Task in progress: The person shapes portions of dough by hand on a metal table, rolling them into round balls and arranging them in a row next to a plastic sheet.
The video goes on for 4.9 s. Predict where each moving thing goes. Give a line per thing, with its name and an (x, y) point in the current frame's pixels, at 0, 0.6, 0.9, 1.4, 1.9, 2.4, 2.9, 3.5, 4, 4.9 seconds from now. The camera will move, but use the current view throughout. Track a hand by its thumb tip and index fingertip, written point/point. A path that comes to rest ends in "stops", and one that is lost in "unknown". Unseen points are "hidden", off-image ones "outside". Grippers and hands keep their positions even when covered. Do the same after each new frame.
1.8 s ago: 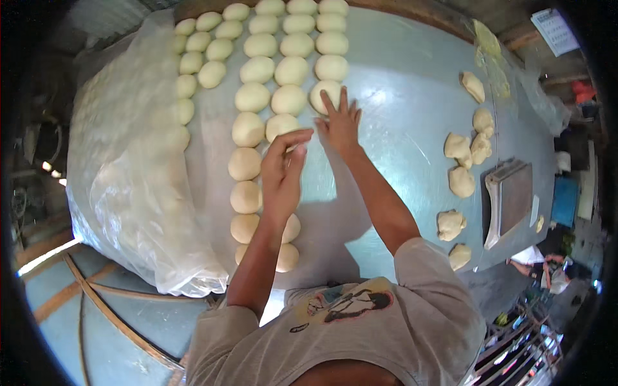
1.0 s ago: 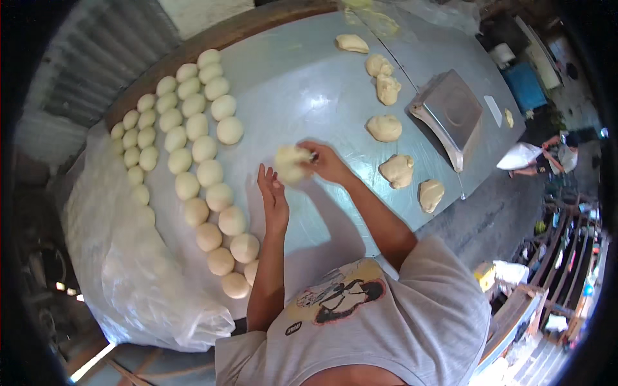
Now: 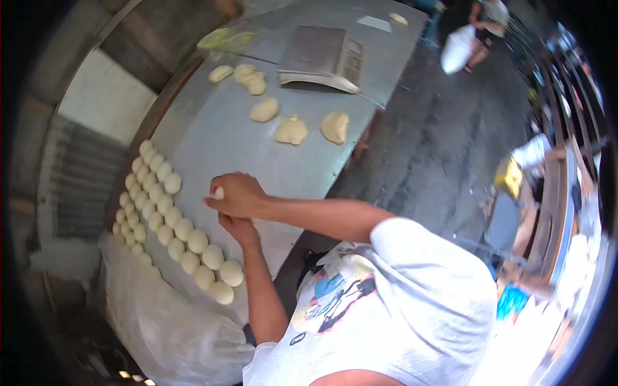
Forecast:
pale dough portion: (219, 194) (197, 194) (289, 223) (202, 187) (191, 242) (191, 271) (126, 192) (178, 193) (184, 195) (184, 195)
pale dough portion: (291, 130) (291, 130) (291, 130) (291, 130) (291, 130) (291, 130) (291, 130) (291, 130) (242, 189) (234, 165)
left hand: (221, 207)/(224, 199) (200, 200)/(207, 192) (214, 213)/(225, 212) (186, 190)/(196, 177) (179, 231)/(190, 216) (191, 251)/(206, 217) (140, 267)/(145, 249) (202, 193)/(189, 183) (226, 184)/(223, 184) (228, 174)/(236, 174)
right hand: (219, 190)/(229, 185) (196, 195)/(211, 185) (251, 213)/(260, 205) (204, 193)/(211, 184) (178, 204)/(177, 190) (188, 262)/(187, 264) (141, 194)/(132, 176) (244, 149)/(246, 131) (233, 162)/(240, 169) (217, 163)/(221, 158)

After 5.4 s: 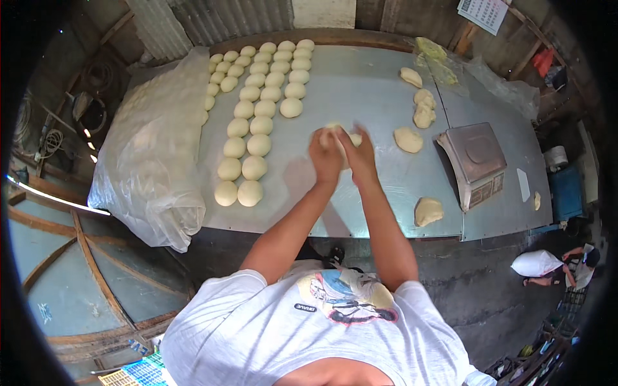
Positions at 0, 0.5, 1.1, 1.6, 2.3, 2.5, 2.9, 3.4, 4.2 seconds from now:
pale dough portion: (338, 140) (334, 201) (324, 227) (298, 67) (289, 125) stops
pale dough portion: (408, 140) (408, 140) (408, 140) (408, 140) (405, 138) (404, 142) (316, 128) (322, 215) (328, 140)
left hand: (322, 137)/(323, 135) (322, 176)/(328, 160) (310, 185)/(343, 173) (192, 99)/(212, 74) (300, 140)/(301, 128) (300, 138)/(301, 128) (313, 126)/(312, 125) (313, 192)/(320, 194) (319, 149)/(325, 143)
right hand: (349, 132)/(349, 134) (339, 158)/(325, 170) (324, 198)/(298, 176) (286, 84)/(307, 53) (403, 141)/(418, 147) (412, 133)/(424, 143) (312, 125)/(331, 114) (333, 188)/(335, 194) (335, 138)/(338, 138)

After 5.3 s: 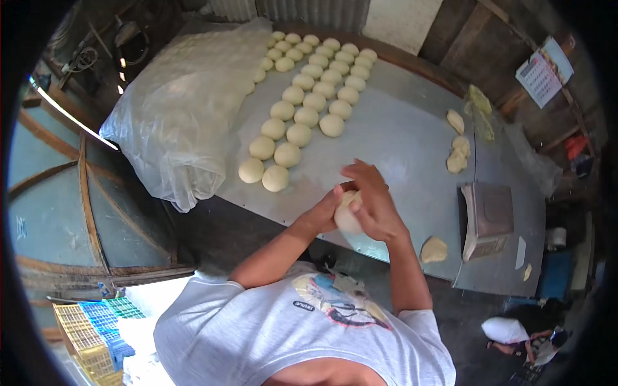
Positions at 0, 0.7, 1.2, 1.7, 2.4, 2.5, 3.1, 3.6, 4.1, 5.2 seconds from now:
pale dough portion: (349, 212) (338, 110) (329, 143) stops
pale dough portion: (434, 250) (434, 250) (431, 251) (389, 183) (391, 168) (406, 173) (403, 174) (365, 200) (342, 249) (316, 161)
left hand: (347, 183)/(373, 177) (281, 104)/(294, 103) (344, 167)/(347, 146) (388, 169)/(388, 177) (374, 163)/(377, 164) (379, 160)/(383, 161) (377, 164)/(383, 156) (353, 182)/(361, 174) (343, 207)/(365, 196) (330, 182)/(329, 165)
right hand: (358, 192)/(347, 178) (331, 127)/(337, 102) (438, 241)/(448, 246) (399, 192)/(406, 190) (391, 167)/(391, 169) (409, 165)/(413, 171) (404, 163)/(408, 167) (383, 164)/(362, 161) (343, 220)/(336, 199) (410, 162)/(419, 152)

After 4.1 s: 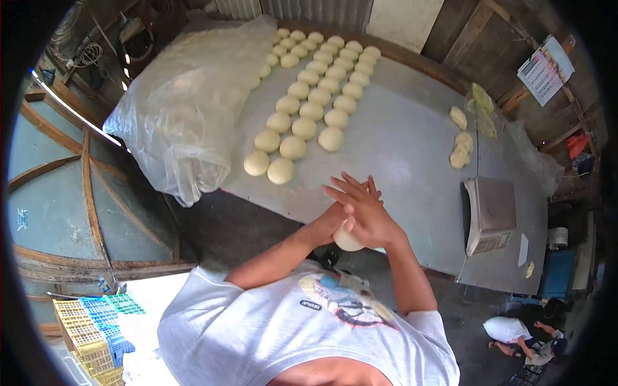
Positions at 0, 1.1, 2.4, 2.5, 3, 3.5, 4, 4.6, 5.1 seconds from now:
pale dough portion: (349, 236) (323, 151) (321, 159) stops
pale dough portion: (460, 157) (460, 157) (386, 215) (377, 205) (389, 215) (415, 218) (446, 189) (435, 196) (374, 237)
left hand: (350, 194)/(370, 186) (335, 175)/(334, 158) (358, 207)/(362, 216) (369, 191)/(373, 196) (362, 195)/(368, 196) (378, 196)/(378, 198) (411, 159)/(415, 160) (438, 169)/(424, 143) (380, 212)/(388, 214)
right hand: (350, 206)/(343, 187) (414, 157)/(423, 147) (383, 204)/(385, 209) (383, 192)/(380, 198) (392, 198)/(392, 211) (399, 206)/(405, 214) (434, 183)/(441, 185) (456, 179)/(441, 172) (409, 209)/(380, 182)

